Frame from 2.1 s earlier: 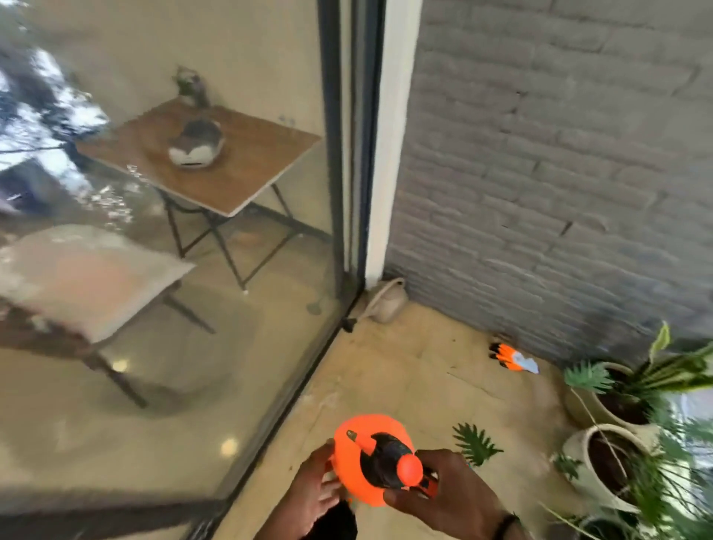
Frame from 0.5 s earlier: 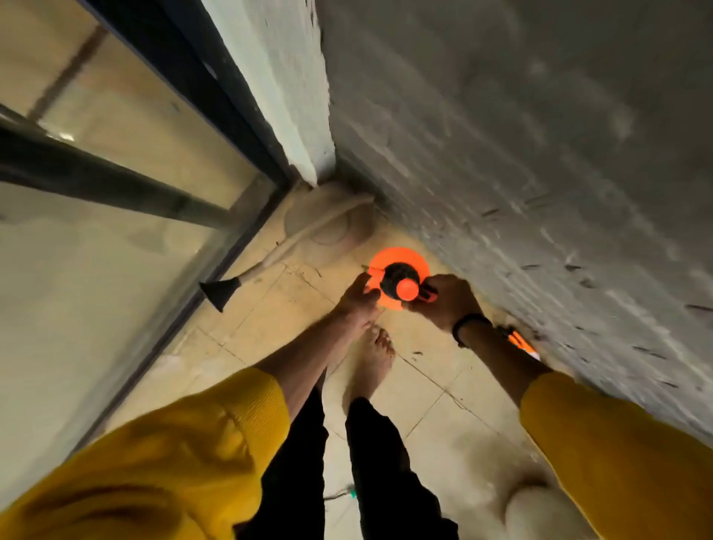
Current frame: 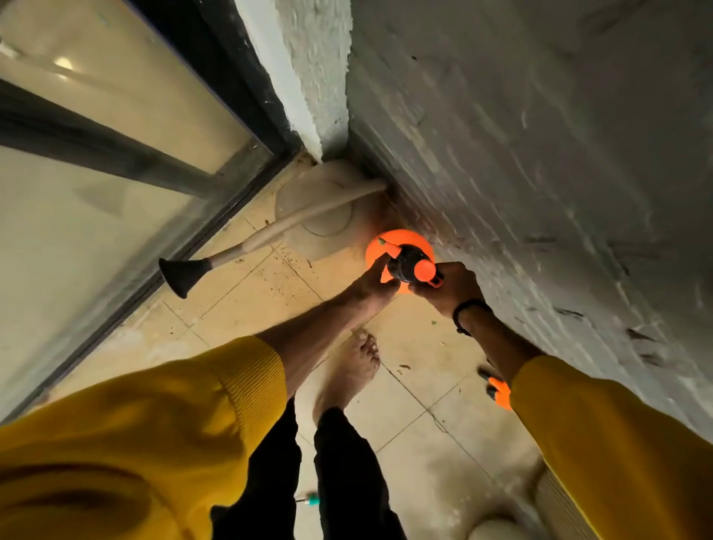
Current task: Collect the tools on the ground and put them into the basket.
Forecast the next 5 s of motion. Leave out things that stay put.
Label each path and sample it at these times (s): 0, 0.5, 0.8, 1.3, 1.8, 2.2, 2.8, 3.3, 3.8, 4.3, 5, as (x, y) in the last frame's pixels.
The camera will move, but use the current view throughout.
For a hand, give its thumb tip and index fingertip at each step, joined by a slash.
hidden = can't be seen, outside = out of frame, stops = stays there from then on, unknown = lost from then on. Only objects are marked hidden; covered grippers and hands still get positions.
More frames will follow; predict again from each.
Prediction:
right hand: (413, 288)/(426, 285) (427, 306)/(451, 281) (439, 417)/(453, 423) unknown

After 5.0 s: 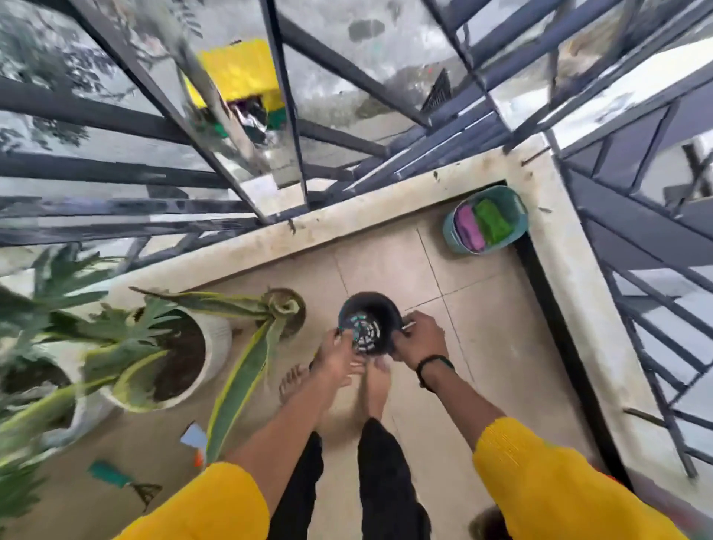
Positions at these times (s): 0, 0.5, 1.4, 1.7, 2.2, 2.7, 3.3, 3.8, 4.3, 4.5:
small black plastic pot: (369, 323) (320, 279) (323, 272) stops
small black plastic pot: (503, 538) (503, 538) (503, 538) (503, 538) (503, 538) outside outside outside (618, 454) (535, 369)
left hand: (348, 328)/(347, 335) (318, 303)/(304, 297) (380, 316)/(387, 329) (474, 385)/(471, 390) outside outside outside outside (610, 496)/(602, 488) (510, 429)/(511, 417)
right hand: (391, 334)/(395, 330) (336, 294)/(340, 287) (406, 345)/(399, 351) (485, 423)/(490, 425) outside outside outside outside outside (657, 420)/(663, 406)

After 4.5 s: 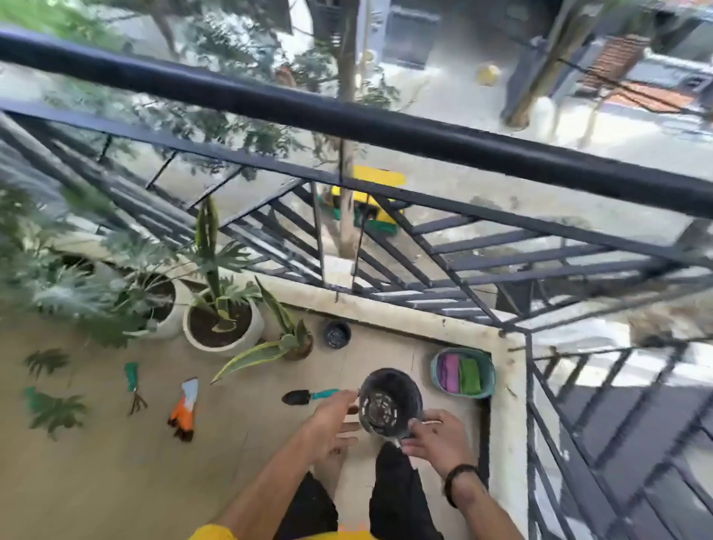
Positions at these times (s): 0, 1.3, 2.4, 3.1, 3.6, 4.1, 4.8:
small black plastic pot: (390, 403) (368, 338) stops
orange gardening glove with black claws: (185, 410) (185, 410) (185, 410) (144, 432) outside outside outside
left hand: (356, 393)/(362, 399) (337, 369)/(333, 372) (144, 464)/(152, 461) (130, 486)/(136, 489) outside outside outside
right hand: (412, 428)/(418, 426) (372, 358)/(375, 363) (165, 436)/(169, 434) (135, 425)/(128, 433) outside outside outside

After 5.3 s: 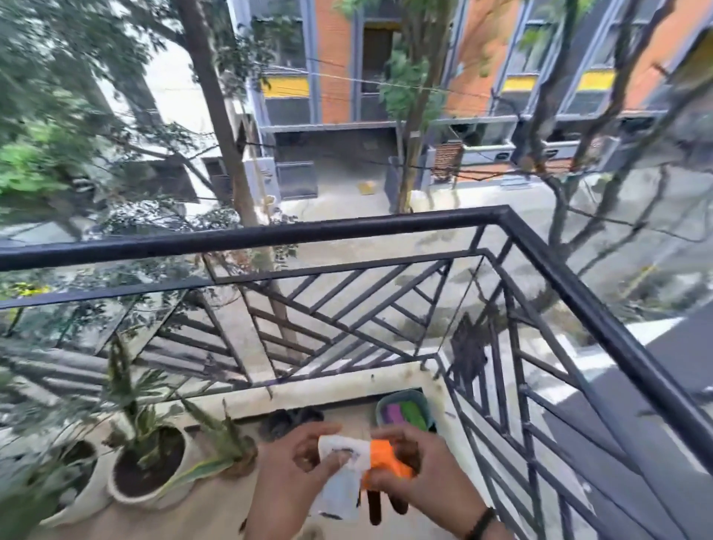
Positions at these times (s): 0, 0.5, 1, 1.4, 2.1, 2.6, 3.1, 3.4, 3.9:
orange gardening glove with black claws: (361, 468) (383, 418) (392, 422) (407, 402) (387, 417) (378, 384) hidden hidden hidden
left hand: (352, 464)/(342, 429) (377, 430)/(373, 423) (387, 425)/(383, 415) (384, 423)/(379, 421) (372, 432)/(376, 426) (325, 423)/(326, 419) outside outside outside
right hand: (375, 481)/(376, 442) (390, 417)/(393, 408) (395, 414)/(405, 417) (406, 405)/(411, 404) (391, 426)/(391, 427) (382, 411)/(380, 410) (227, 509)/(226, 508) outside outside

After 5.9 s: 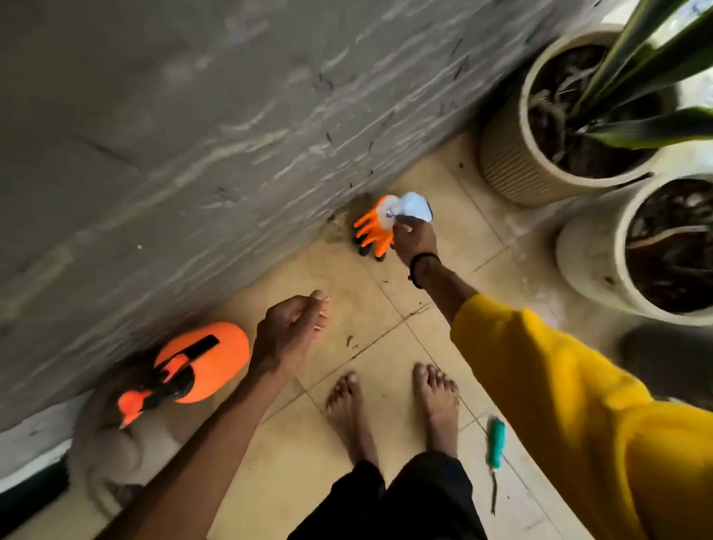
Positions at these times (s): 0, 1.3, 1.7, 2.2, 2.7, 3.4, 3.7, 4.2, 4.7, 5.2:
orange gardening glove with black claws: (387, 222) hidden hidden hidden hidden hidden hidden hidden outside outside

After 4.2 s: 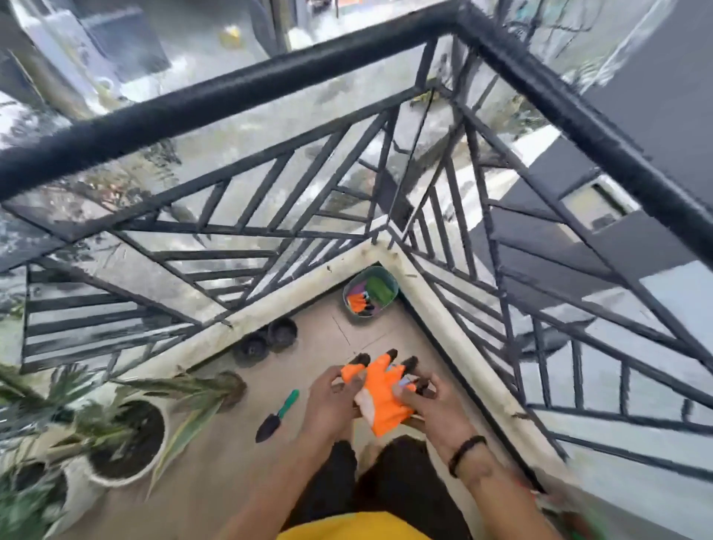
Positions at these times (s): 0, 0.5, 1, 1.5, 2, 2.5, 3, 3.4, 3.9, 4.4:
orange gardening glove with black claws: (382, 393) (380, 301) (372, 291) stops
hand trowel with teal handle: (277, 416) (277, 416) (277, 416) (277, 416) (275, 422) (303, 383) (353, 302) (360, 298) (352, 288) (350, 288)
left hand: (363, 375)/(360, 378) (372, 298)/(365, 291) (364, 308)/(366, 306) (292, 420)/(293, 416) (276, 443)/(276, 440) (280, 393)/(279, 386) (339, 312)/(338, 313) (348, 306)/(348, 307) (337, 296)/(338, 296) (324, 329)/(324, 325)
right hand: (391, 396)/(403, 376) (388, 291)/(390, 282) (380, 290)/(379, 289) (306, 378)/(304, 375) (287, 409)/(281, 409) (323, 374)/(319, 375) (369, 300)/(363, 296) (372, 293)/(368, 292) (367, 284)/(363, 283) (359, 301)/(358, 295)

